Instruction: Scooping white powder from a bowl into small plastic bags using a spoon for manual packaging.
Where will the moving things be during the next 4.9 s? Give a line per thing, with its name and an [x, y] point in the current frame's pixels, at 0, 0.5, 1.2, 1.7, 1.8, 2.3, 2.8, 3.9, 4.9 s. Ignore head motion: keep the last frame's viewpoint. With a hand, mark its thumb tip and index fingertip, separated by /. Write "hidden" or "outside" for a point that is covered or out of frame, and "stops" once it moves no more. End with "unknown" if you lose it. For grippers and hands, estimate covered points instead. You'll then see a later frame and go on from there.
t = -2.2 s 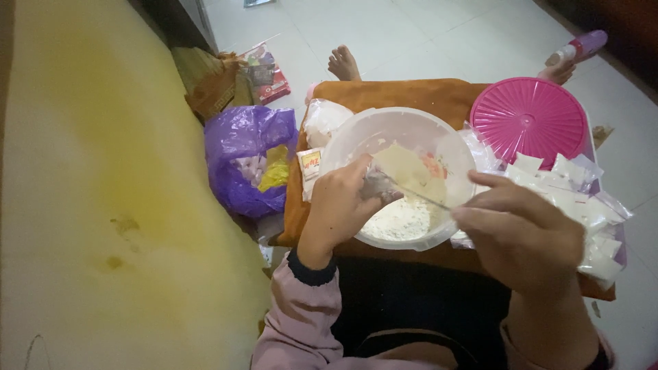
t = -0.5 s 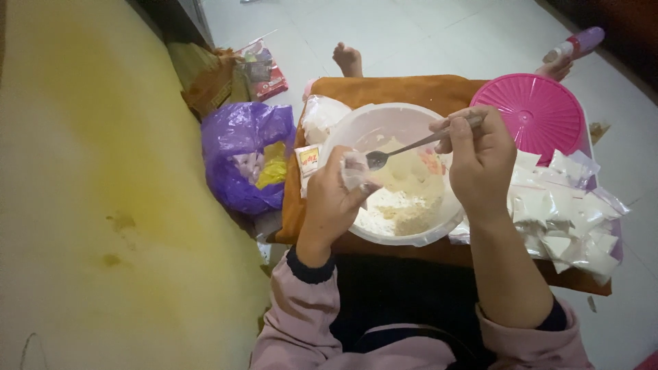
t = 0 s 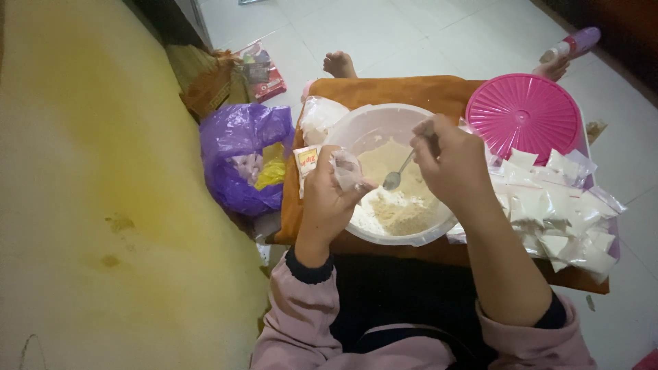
long metal spoon: [408, 160] [404, 175] [409, 159] [437, 143] [455, 136] [486, 136] [430, 171] [475, 163] [406, 177]
small clear plastic bag: [347, 173] [351, 173] [353, 173] [357, 175] [359, 174] [375, 182] [374, 181] [369, 176] [364, 175]
left hand: [375, 182]/[350, 167] [385, 187]/[355, 169] [381, 183]/[357, 169] [383, 191]/[359, 167] [384, 188]/[363, 166] [392, 191]/[368, 175] [395, 191]/[366, 176] [392, 190]/[366, 168] [388, 184]/[363, 156]
right hand: [417, 141]/[417, 136] [407, 157]/[406, 155] [423, 132]/[417, 136] [474, 119]/[475, 115] [502, 114]/[498, 108] [544, 113]/[543, 106] [469, 165]/[467, 158] [553, 156]/[573, 156] [407, 160]/[402, 162]

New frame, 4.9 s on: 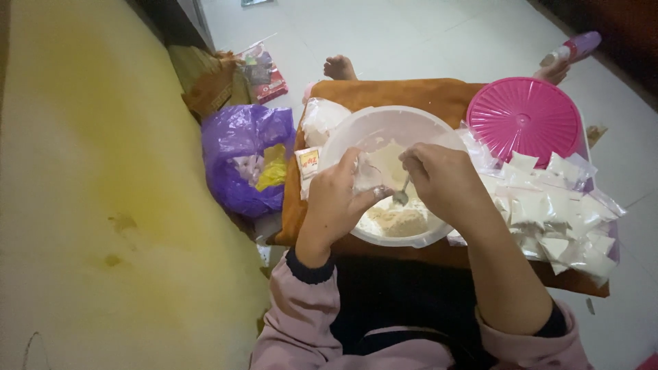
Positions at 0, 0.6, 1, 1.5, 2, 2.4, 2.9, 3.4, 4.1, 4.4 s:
long metal spoon: [408, 178] [414, 174] [417, 170] [419, 168] [425, 163] [473, 149] [491, 149] [434, 188] [407, 159] [405, 174]
left hand: [390, 184]/[365, 157] [394, 188]/[366, 158] [391, 184]/[363, 161] [389, 178]/[364, 165] [390, 178]/[363, 164] [389, 190]/[366, 160] [395, 194]/[367, 177] [394, 192]/[372, 171] [391, 184]/[370, 161] [390, 182]/[367, 162]
right hand: [410, 161]/[404, 163] [426, 145]/[419, 150] [441, 136]/[430, 137] [447, 135]/[434, 137] [464, 130]/[453, 129] [530, 123]/[526, 115] [561, 122]/[555, 119] [477, 186]/[466, 195] [411, 157]/[408, 157] [409, 158]/[406, 159]

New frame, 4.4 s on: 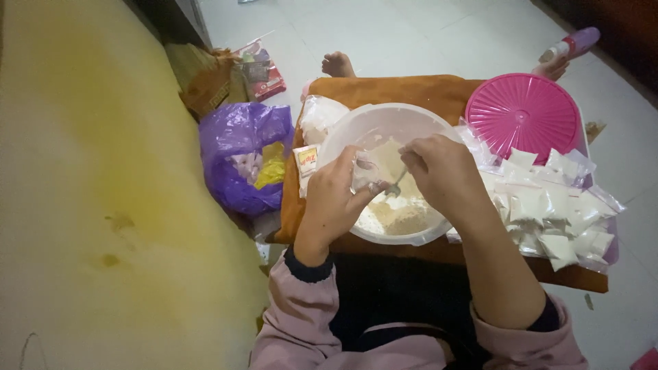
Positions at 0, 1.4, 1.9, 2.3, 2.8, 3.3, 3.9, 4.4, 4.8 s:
long metal spoon: [404, 172] [481, 143] [493, 138] [473, 151] [445, 183] [412, 143] [399, 169] [399, 163] [413, 157]
right hand: [408, 156]/[405, 156] [537, 119]/[530, 117] [567, 111]/[559, 111] [537, 130]/[526, 123] [494, 186]/[494, 189] [424, 142]/[419, 140] [411, 162]/[411, 159] [410, 154]/[415, 149] [453, 141]/[452, 133]

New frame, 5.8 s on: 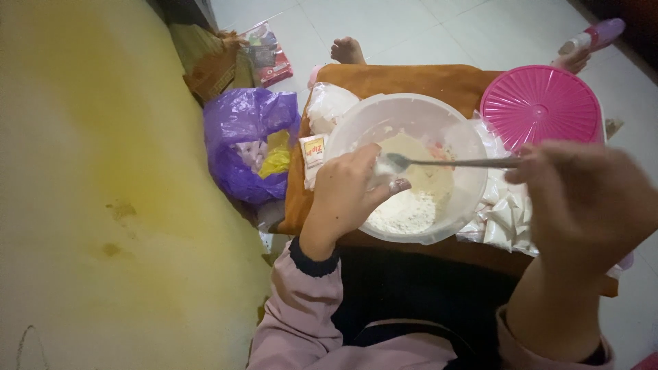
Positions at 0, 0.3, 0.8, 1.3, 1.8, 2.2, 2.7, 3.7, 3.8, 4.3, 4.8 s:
long metal spoon: [468, 162] [452, 181] [469, 133] [411, 148] [411, 150] [411, 159] [415, 153] [505, 136] [505, 135] [490, 136] [454, 178]
left hand: [406, 183]/[375, 166] [402, 182]/[380, 145] [399, 179]/[377, 146] [402, 174]/[375, 154] [401, 175]/[374, 151] [402, 176]/[374, 151] [400, 176]/[373, 155] [403, 189]/[380, 157] [404, 188]/[379, 167] [405, 187]/[379, 171] [402, 182]/[382, 148]
right hand: [531, 155]/[541, 154] [498, 176]/[519, 189] [509, 125]/[516, 134] [425, 144]/[432, 136] [427, 147]/[430, 136] [424, 152]/[426, 140] [426, 140]/[434, 133] [589, 111]/[606, 106] [596, 101]/[612, 96] [569, 97]/[587, 99] [503, 170]/[516, 185]

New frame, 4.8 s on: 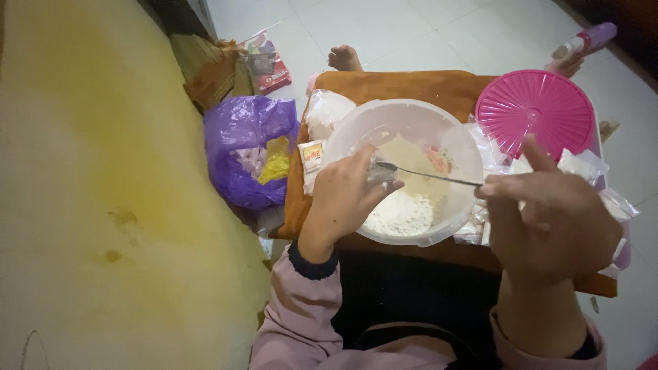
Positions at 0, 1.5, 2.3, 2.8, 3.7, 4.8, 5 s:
long metal spoon: [447, 179] [411, 174] [411, 194] [415, 181] [411, 187] [508, 161] [510, 163]
small clear plastic bag: [379, 172] [383, 172] [374, 182] [373, 180] [373, 188] stops
left hand: [398, 184]/[378, 151] [404, 189]/[374, 155] [397, 193]/[372, 162] [398, 196]/[372, 160] [396, 200]/[376, 173] [399, 209]/[370, 169] [400, 209]/[372, 168]
right hand: [494, 170]/[507, 184] [417, 179]/[418, 163] [426, 184]/[421, 169] [429, 165]/[433, 151] [428, 172]/[425, 165] [567, 149]/[575, 143] [568, 147]/[578, 145]

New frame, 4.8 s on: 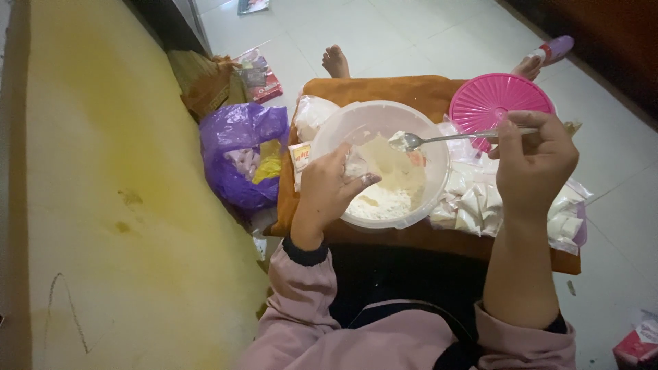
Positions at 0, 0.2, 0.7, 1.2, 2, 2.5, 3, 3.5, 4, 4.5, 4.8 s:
long metal spoon: [463, 136] [464, 137] [470, 136] [476, 135] [416, 169] [426, 129] [391, 151] [388, 151] [389, 147] [380, 164] [381, 163]
small clear plastic bag: [357, 164] [357, 165] [358, 166] [360, 166] [359, 165] [358, 157] [373, 152] [353, 131] [352, 135] stops
left hand: [376, 178]/[352, 147] [377, 178]/[353, 146] [378, 179]/[354, 145] [378, 179]/[356, 148] [378, 177]/[358, 147] [376, 168]/[354, 148] [384, 165]/[370, 139] [375, 148]/[363, 133] stops
right hand: [507, 123]/[511, 117] [507, 121]/[514, 118] [509, 122]/[514, 119] [523, 125]/[525, 118] [441, 171]/[454, 177] [450, 125]/[452, 116] [401, 142]/[399, 138] [405, 144]/[399, 138] [406, 144]/[401, 137] [400, 152]/[396, 145] [402, 151]/[398, 144]

